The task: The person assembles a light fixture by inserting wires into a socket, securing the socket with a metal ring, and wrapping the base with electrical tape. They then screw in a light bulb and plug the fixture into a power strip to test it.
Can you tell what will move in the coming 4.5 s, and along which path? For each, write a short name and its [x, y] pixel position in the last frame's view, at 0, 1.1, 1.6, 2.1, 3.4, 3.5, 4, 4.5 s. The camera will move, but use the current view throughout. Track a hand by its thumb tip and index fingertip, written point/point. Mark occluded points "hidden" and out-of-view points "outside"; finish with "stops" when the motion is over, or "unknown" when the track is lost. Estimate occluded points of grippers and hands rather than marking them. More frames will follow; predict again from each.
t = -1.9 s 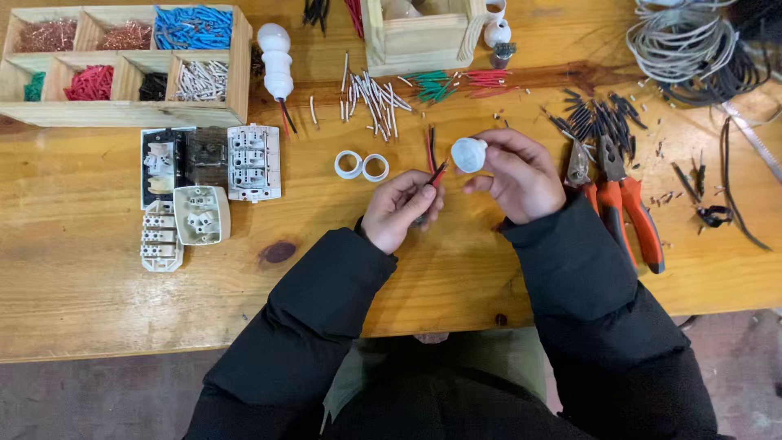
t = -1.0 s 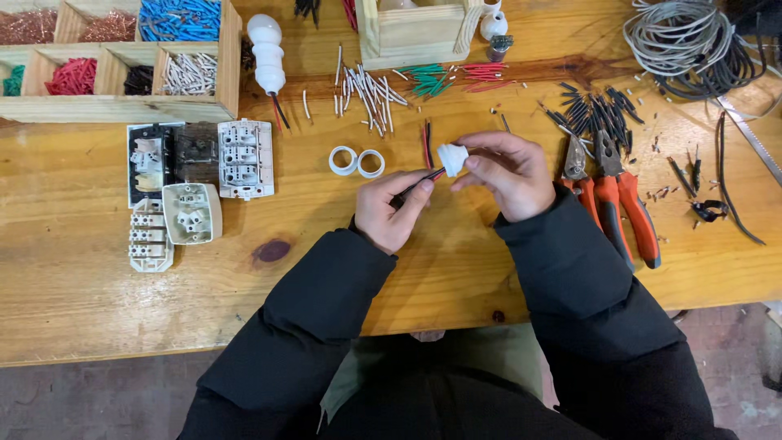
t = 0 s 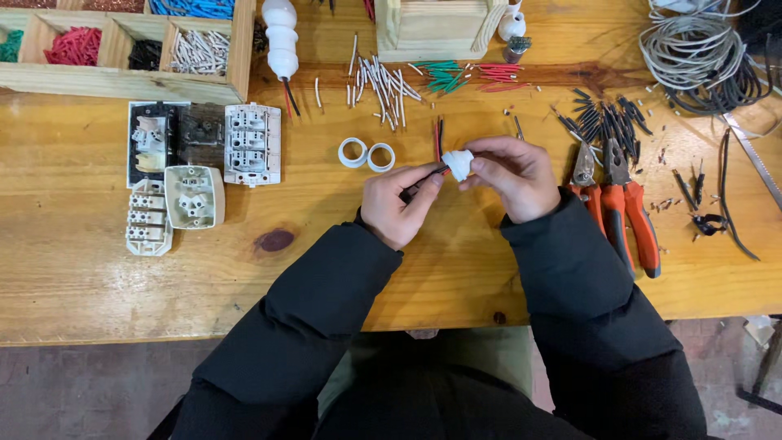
white plastic socket cap: [458, 164] [456, 168] [445, 172] [477, 151] [476, 155] [474, 156] stops
metal screw socket with red and black wires: [409, 192] [415, 201] [416, 201] [435, 170] [450, 184] stops
left hand: [438, 176]/[444, 166] [418, 184]/[424, 163] [412, 170]/[423, 154] [431, 175]/[436, 157] [450, 198]/[441, 174] [453, 199]/[442, 177] stops
right hand: [472, 164]/[469, 147] [471, 165]/[459, 149] [455, 172]/[450, 155] [496, 135]/[486, 137] [500, 142]/[479, 150] stops

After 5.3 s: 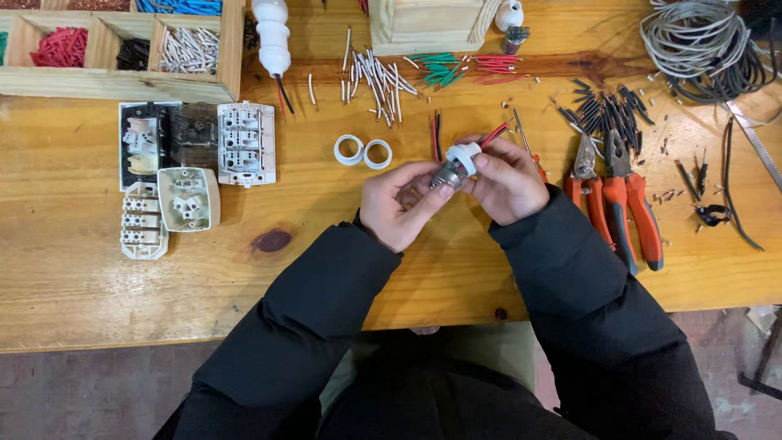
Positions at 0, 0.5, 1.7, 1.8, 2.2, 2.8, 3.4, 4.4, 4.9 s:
white plastic socket cap: [464, 158] [465, 158] [454, 160] [450, 162] [438, 151] [439, 155] [442, 158] [442, 151] [440, 151]
metal screw socket with red and black wires: [447, 175] [446, 168] [439, 172] [443, 176] [431, 168] [435, 174] [437, 177] [438, 168] [439, 171]
left hand: [447, 187]/[442, 170] [443, 180]/[439, 158] [438, 180]/[435, 149] [445, 185]/[438, 142] [418, 168]/[430, 134] [431, 177]/[435, 142] [431, 180]/[431, 142] [442, 183]/[431, 145] [444, 187]/[424, 148]
right hand: [477, 158]/[462, 140] [471, 163]/[463, 141] [457, 167]/[452, 156] [464, 159]/[452, 164] [443, 174]/[454, 146] [449, 171]/[453, 149] [448, 175]/[452, 148] [453, 167]/[457, 144] [454, 163]/[455, 146]

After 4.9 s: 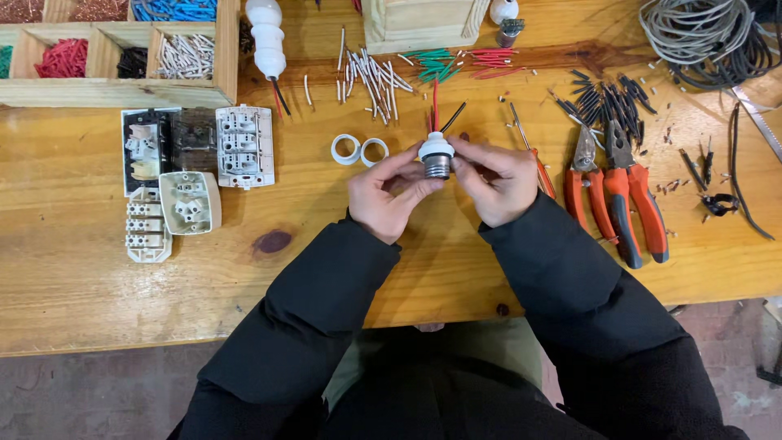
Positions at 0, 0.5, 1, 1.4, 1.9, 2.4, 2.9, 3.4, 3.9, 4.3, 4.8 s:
white plastic socket cap: [436, 147] [438, 148] [429, 154] [434, 166] [434, 172] [443, 186] [447, 182] [450, 191] [444, 177] [427, 156] [428, 159]
metal screw socket with red and black wires: [436, 166] [440, 168] [424, 168] [421, 175] [423, 180] [438, 193] [442, 189] [446, 198] [444, 189] [430, 177] [429, 177]
left hand: [442, 183]/[420, 144] [443, 180]/[422, 144] [437, 171]/[423, 137] [446, 178]/[436, 148] [447, 182]/[437, 150] [454, 194]/[446, 161] [458, 190]/[452, 158] [462, 199]/[454, 167] [454, 187]/[452, 162] [423, 157]/[432, 154] [413, 153]/[430, 160]
right hand: [451, 158]/[451, 140] [453, 158]/[453, 141] [442, 168]/[445, 152] [447, 162]/[455, 145] [441, 165]/[446, 156] [445, 173]/[448, 170] [450, 164]/[455, 151] [453, 160]/[465, 154] [455, 161]/[459, 145] [426, 194]/[434, 150] [428, 188]/[438, 153]

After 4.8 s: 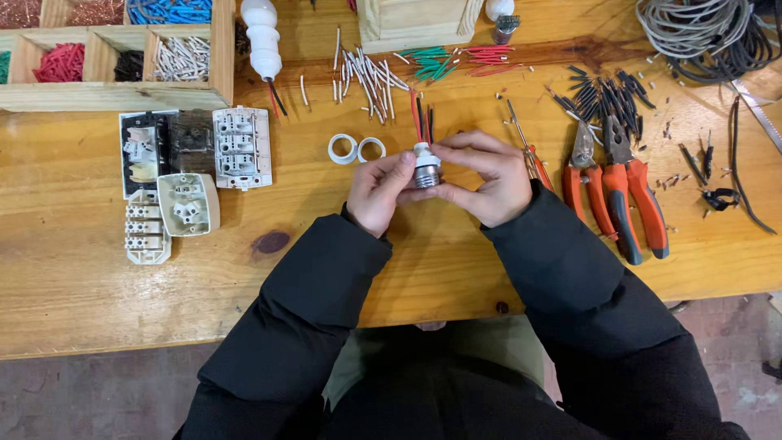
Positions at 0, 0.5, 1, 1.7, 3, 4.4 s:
metal screw socket with red and black wires: [426, 176] [430, 161] [438, 166] [426, 158] [433, 171] [431, 173]
left hand: [410, 152]/[428, 158] [413, 151]/[430, 151] [415, 152]/[427, 163] [408, 153]/[432, 164] [416, 168]/[418, 147] [419, 160]/[413, 138]
right hand: [425, 186]/[434, 151] [427, 185]/[447, 123] [427, 175]/[441, 150] [442, 158]/[444, 142] [445, 154]/[446, 151] [446, 152]/[438, 154]

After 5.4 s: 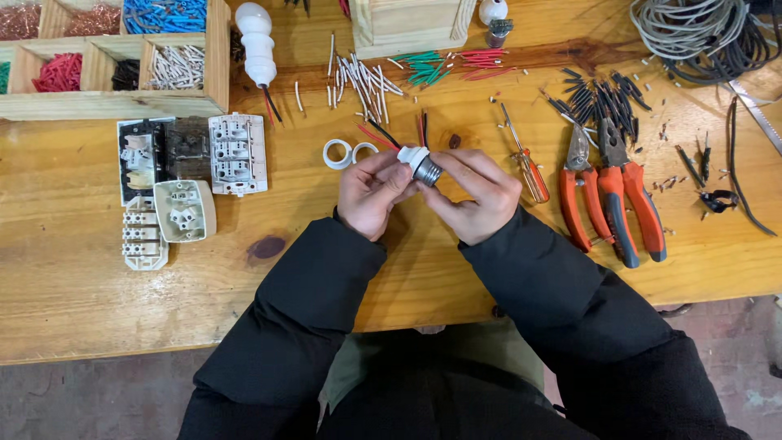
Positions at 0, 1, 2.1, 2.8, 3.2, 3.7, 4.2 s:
white plastic socket cap: [412, 156] [412, 156] [410, 154] [409, 153] [278, 116] [313, 124] [372, 145]
metal screw socket with red and black wires: [428, 171] [428, 170] [426, 168] [426, 165] [303, 121] [337, 132] [395, 152]
white plastic threaded ring: [365, 153] [365, 153] [365, 153] [365, 153] [365, 153] [364, 157] [411, 162]
left hand: [409, 166]/[407, 154] [412, 163]/[410, 153] [411, 162]/[404, 157] [406, 162]/[400, 154] [276, 125]/[274, 114] [313, 132]/[315, 122] [373, 162]/[365, 138]
right hand: [421, 174]/[431, 156] [421, 173]/[432, 152] [421, 173]/[430, 153] [419, 176]/[432, 147] [417, 174]/[420, 160] [365, 168]/[357, 138] [403, 177]/[420, 148]

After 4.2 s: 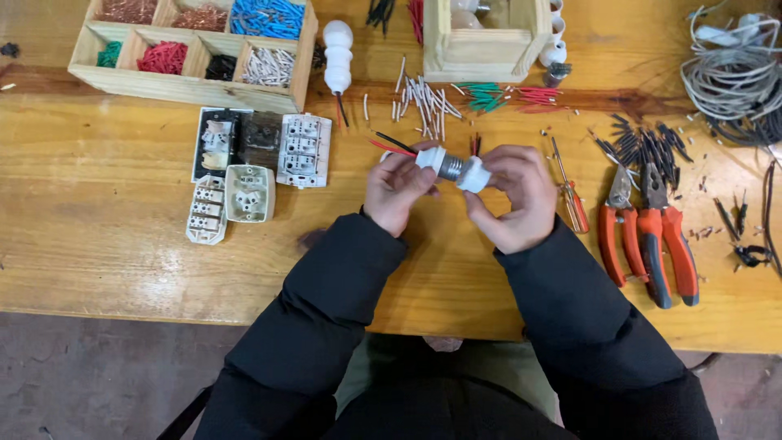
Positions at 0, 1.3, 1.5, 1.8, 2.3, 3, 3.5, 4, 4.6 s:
white plastic socket cap: [430, 159] [448, 171] stops
metal screw socket with red and black wires: [451, 167] [464, 180] [463, 182] [471, 182] stops
left hand: [429, 174]/[423, 152] [444, 176]/[447, 161] [448, 177]/[450, 165] [452, 182]/[453, 167] [451, 182]/[452, 168] [444, 174]/[448, 165] [444, 173]/[451, 167] [450, 173]/[454, 159] [450, 176]/[456, 161]
right hand: [465, 189]/[487, 164] [462, 183]/[475, 172] [463, 183]/[472, 177] [463, 190]/[479, 169] [464, 189]/[477, 171] [449, 201]/[478, 164] [449, 198]/[476, 164] [454, 194]/[470, 172] [455, 198]/[465, 173]

